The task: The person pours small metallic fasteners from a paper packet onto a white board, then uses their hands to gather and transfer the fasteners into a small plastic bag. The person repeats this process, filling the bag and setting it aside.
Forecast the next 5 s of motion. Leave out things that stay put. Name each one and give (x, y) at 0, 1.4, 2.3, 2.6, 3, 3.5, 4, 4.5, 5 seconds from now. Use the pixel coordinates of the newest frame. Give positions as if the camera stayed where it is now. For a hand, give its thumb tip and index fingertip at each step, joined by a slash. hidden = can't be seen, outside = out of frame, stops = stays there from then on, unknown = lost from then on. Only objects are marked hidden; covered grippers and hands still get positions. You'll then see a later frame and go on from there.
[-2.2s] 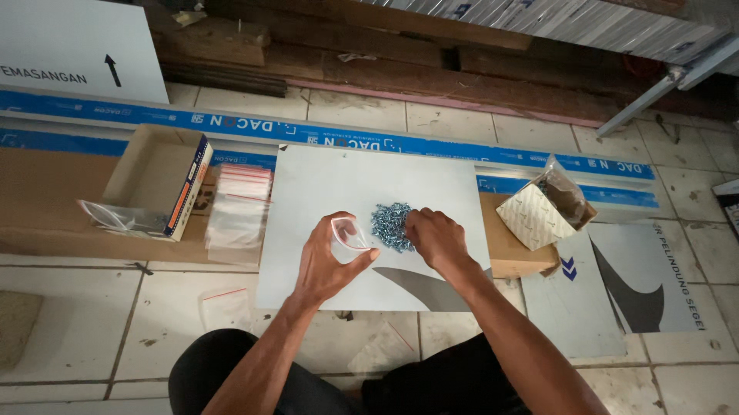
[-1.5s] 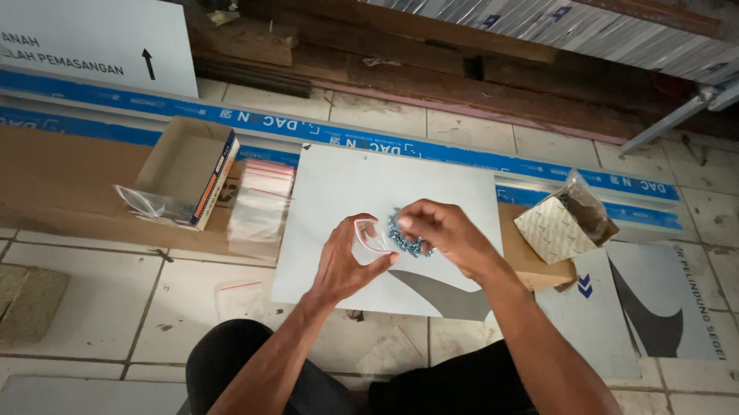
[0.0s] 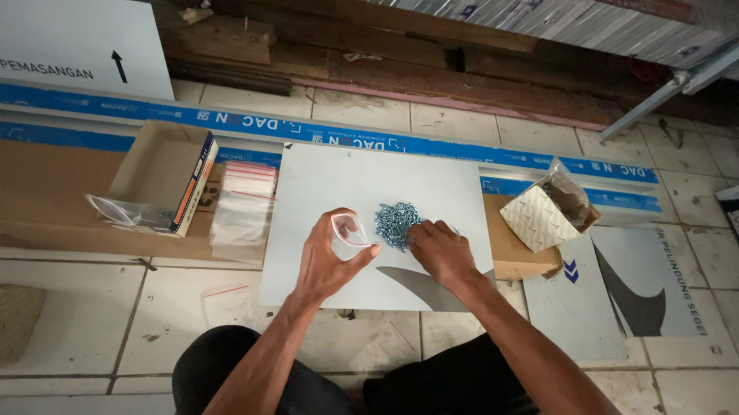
right hand: (417, 244)/(412, 237) (407, 235)/(405, 228) (402, 239)/(397, 236) (408, 232)/(403, 231) (372, 227)/(367, 221) (411, 225)/(404, 211) (407, 225)/(404, 221) (417, 209)/(414, 204) (388, 207)/(379, 201)

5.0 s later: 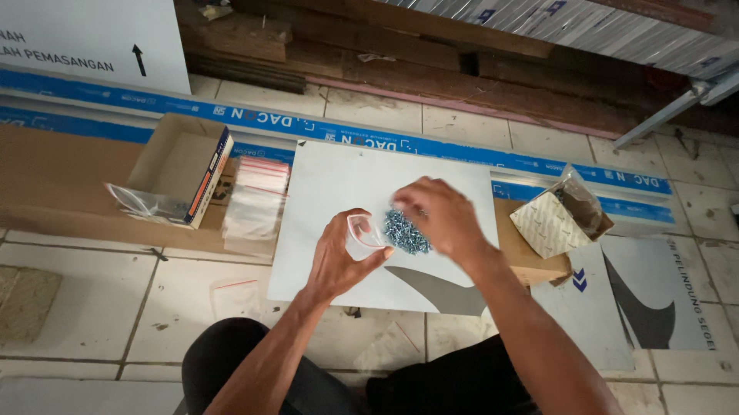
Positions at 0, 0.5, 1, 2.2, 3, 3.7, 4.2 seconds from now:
right hand: (400, 206)/(391, 199) (415, 224)/(410, 213) (417, 210)/(416, 209) (424, 228)/(419, 227) (426, 223)/(422, 224) (408, 194)/(403, 194) (423, 231)/(417, 225)

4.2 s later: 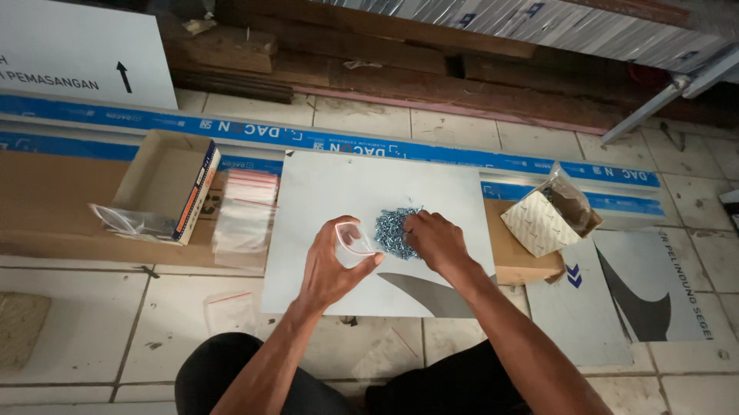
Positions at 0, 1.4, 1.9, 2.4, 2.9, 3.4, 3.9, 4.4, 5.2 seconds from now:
left hand: (384, 259)/(356, 223) (381, 259)/(355, 221) (381, 259)/(353, 221) (385, 258)/(355, 219) (387, 257)/(357, 221) (387, 255)/(358, 220) (388, 255)/(357, 218) (384, 251)/(346, 218) (371, 247)/(346, 215)
right hand: (414, 235)/(408, 230) (435, 188)/(430, 186) (404, 191)/(408, 188) (394, 194)/(385, 188) (426, 203)/(423, 205) (418, 199)/(420, 198) (375, 225)/(370, 220) (427, 247)/(424, 243) (416, 254)/(407, 238)

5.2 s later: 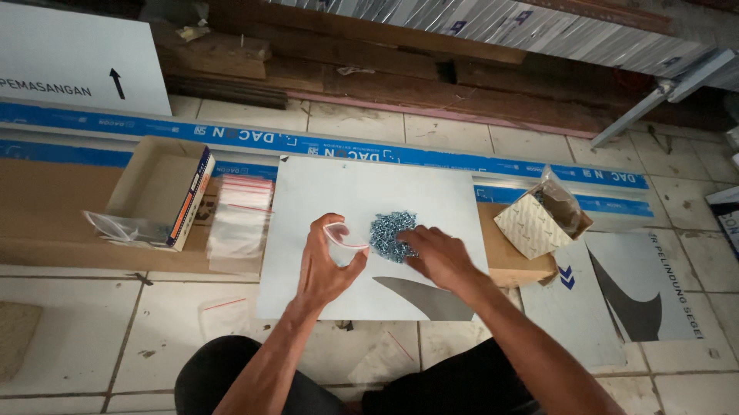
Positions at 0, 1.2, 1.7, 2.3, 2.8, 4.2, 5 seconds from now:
small clear zip bag: (343, 243) (345, 242) (345, 243) (347, 244) (342, 246) (352, 248) (331, 255)
left hand: (366, 251)/(340, 220) (366, 254)/(344, 214) (365, 252)/(344, 214) (368, 255)/(344, 215) (362, 252)/(343, 223) (344, 236)/(351, 234) (325, 240)/(327, 239)
right hand: (410, 258)/(401, 242) (386, 221)/(382, 217) (387, 257)/(383, 253) (387, 220)/(388, 215) (354, 248)/(361, 224) (369, 235)/(373, 238) (358, 238)/(356, 239)

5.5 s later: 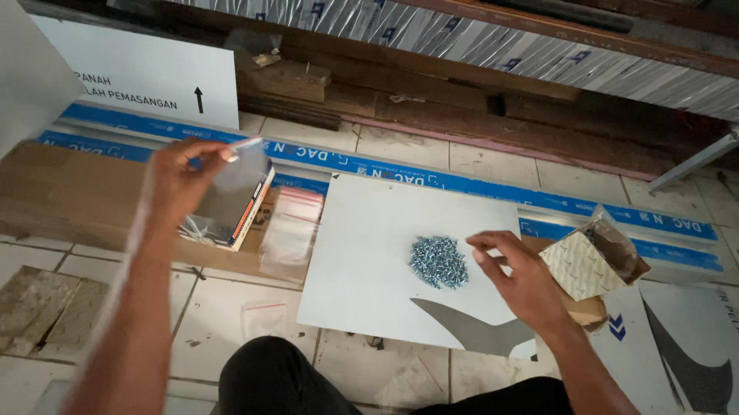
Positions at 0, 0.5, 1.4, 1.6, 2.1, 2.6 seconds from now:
small clear zip bag: (241, 168) (234, 180) (216, 223) stops
left hand: (229, 159)/(230, 152) (228, 158)/(232, 158) (193, 217)/(173, 204) (185, 202)/(184, 201) (266, 295)/(282, 255) (297, 230)/(292, 217)
right hand: (476, 253)/(470, 240) (501, 289)/(493, 281) (518, 300)/(509, 293) (513, 291)/(513, 287) (484, 286)/(482, 280) (487, 285)/(484, 280)

